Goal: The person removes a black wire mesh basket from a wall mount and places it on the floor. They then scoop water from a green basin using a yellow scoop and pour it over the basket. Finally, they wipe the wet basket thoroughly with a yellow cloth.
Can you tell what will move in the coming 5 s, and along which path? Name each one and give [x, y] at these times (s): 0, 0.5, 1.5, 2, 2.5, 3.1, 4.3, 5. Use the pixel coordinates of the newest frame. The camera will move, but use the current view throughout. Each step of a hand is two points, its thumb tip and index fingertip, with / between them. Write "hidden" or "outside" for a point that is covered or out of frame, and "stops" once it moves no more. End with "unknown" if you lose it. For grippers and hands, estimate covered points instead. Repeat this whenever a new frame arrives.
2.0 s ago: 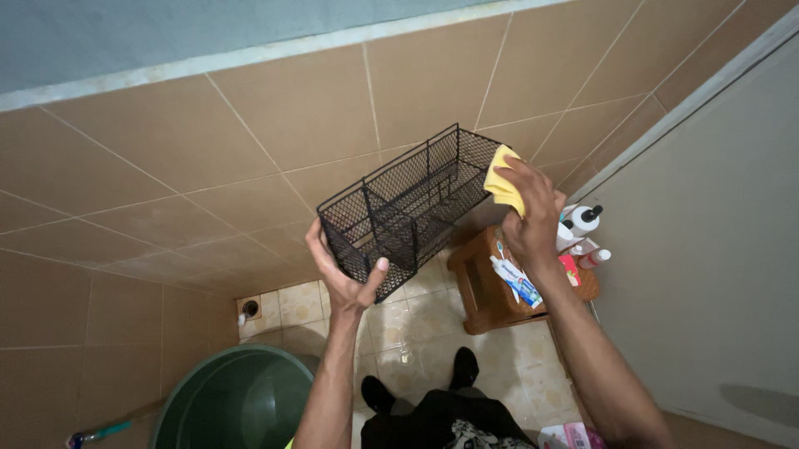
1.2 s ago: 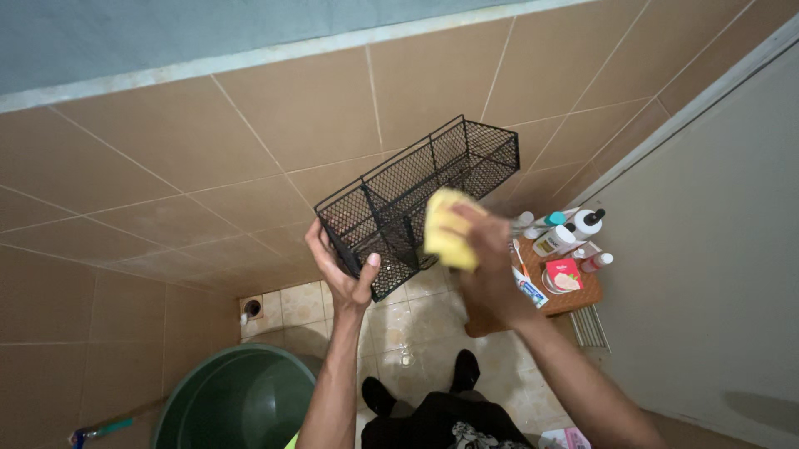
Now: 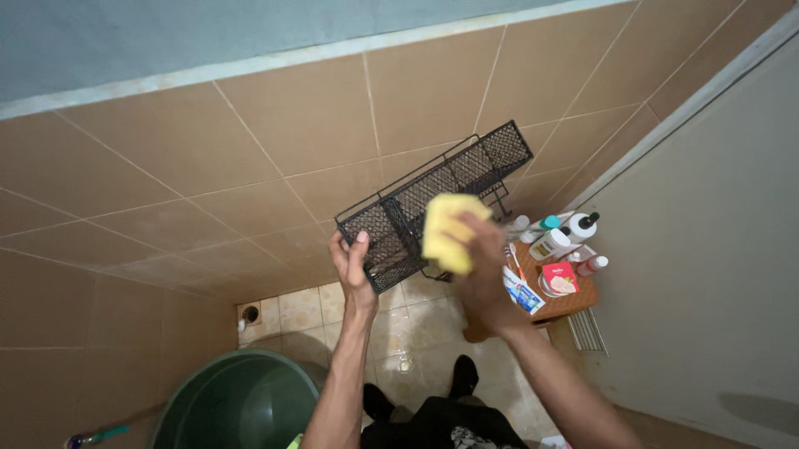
yellow cloth: [453, 232] [466, 212] [513, 183] [445, 224] [435, 259] [442, 232] [502, 178] [486, 190]
left hand: [359, 239]/[350, 226] [351, 238]/[349, 229] [353, 239]/[351, 230] [372, 234]/[346, 223] [367, 222]/[337, 210] [350, 220]/[331, 213] [350, 230]/[333, 217] [369, 230]/[331, 211]
right hand: [453, 250]/[447, 227] [472, 237]/[460, 211] [521, 212]/[505, 178] [471, 254]/[435, 224] [460, 281]/[424, 259] [455, 259]/[430, 233] [512, 204]/[495, 167] [496, 217]/[489, 179]

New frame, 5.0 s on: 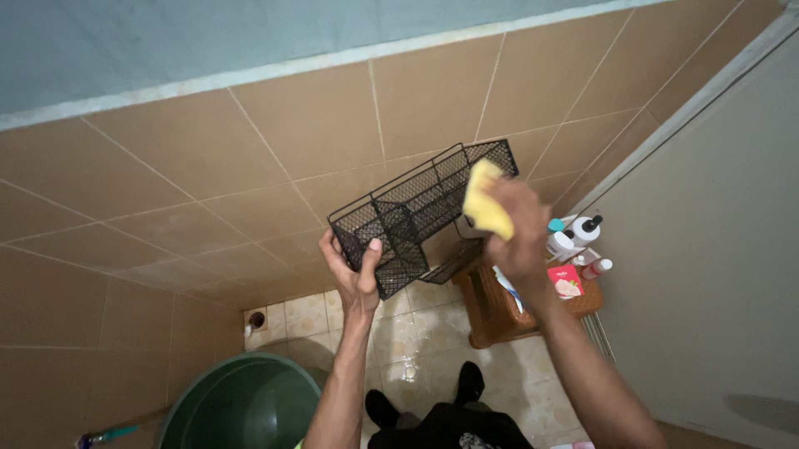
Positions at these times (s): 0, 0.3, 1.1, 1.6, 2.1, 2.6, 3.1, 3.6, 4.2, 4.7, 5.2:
yellow cloth: [487, 200] [466, 207] [434, 248] [449, 245] [446, 245] [446, 240] [495, 193] [426, 250] [455, 246] [431, 277] [432, 285]
left hand: [373, 242]/[337, 224] [378, 242]/[341, 225] [377, 242]/[341, 225] [364, 244]/[339, 224] [358, 249]/[337, 226] [352, 253]/[322, 223] [364, 255]/[331, 223] [364, 252]/[330, 223] [373, 252]/[337, 223] [380, 231]/[350, 213] [383, 230]/[354, 213]
right hand: [497, 226]/[489, 190] [474, 236]/[464, 198] [451, 273]/[426, 249] [476, 268]/[437, 260] [469, 269]/[434, 257] [461, 265]/[438, 240] [506, 229]/[495, 177] [446, 279]/[414, 246] [469, 263]/[443, 239] [442, 305]/[423, 295] [453, 315]/[425, 309]

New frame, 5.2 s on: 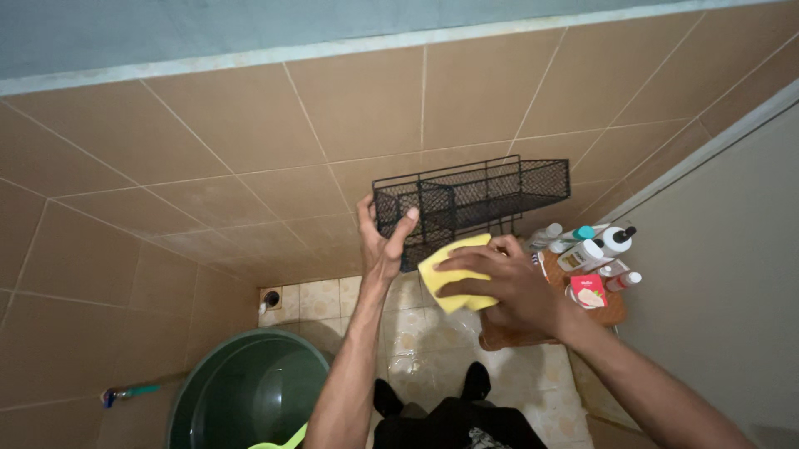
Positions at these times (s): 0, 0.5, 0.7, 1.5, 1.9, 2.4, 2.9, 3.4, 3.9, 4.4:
black wire mesh basket: [464, 205] [463, 197] [459, 201] [451, 209] [455, 204] [453, 202] [451, 197] [446, 215] [465, 207] [479, 207]
yellow cloth: [456, 273] [456, 256] [517, 204] [520, 197] [522, 198] [525, 209] [472, 240] [572, 187] [569, 195] [579, 200]
left hand: [411, 212]/[382, 191] [403, 213]/[376, 193] [394, 220]/[373, 201] [387, 228]/[365, 207] [404, 232]/[369, 196] [402, 243]/[361, 197] [396, 237]/[359, 196] [374, 254]/[342, 202] [406, 263]/[356, 182] [401, 219]/[365, 179]
right hand: [472, 306]/[446, 296] [469, 279]/[445, 255] [524, 241]/[508, 200] [523, 234]/[516, 190] [528, 235]/[514, 194] [532, 239]/[525, 199] [477, 254]/[472, 230] [571, 189]/[582, 163] [579, 197]/[581, 172] [585, 211]/[594, 187]

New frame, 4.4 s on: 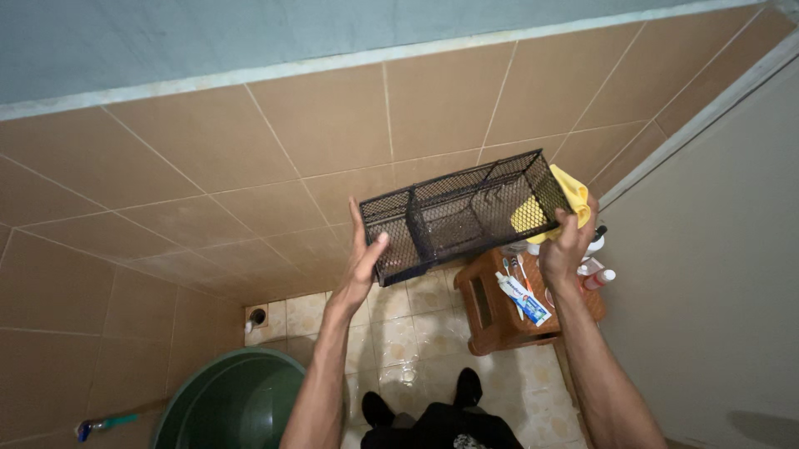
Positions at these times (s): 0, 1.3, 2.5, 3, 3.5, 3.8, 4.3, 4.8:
black wire mesh basket: [459, 217] [437, 228] [436, 226] [431, 215] [433, 214] [431, 217] [436, 226] [435, 230]
yellow cloth: [557, 202] [467, 262] [468, 263] [465, 264] [468, 266] [506, 228] [504, 235] [497, 244]
left hand: [383, 235]/[348, 199] [384, 265]/[349, 219] [394, 279]/[358, 229] [392, 268]/[346, 227] [384, 267]/[340, 228] [389, 268]/[343, 227] [401, 272]/[355, 230] [405, 272]/[359, 230]
right hand: [563, 212]/[569, 188] [485, 276]/[460, 253] [486, 277]/[467, 253] [470, 288]/[465, 253] [469, 291]/[462, 263] [507, 253]/[503, 220] [516, 256]/[500, 228] [510, 265]/[493, 237]

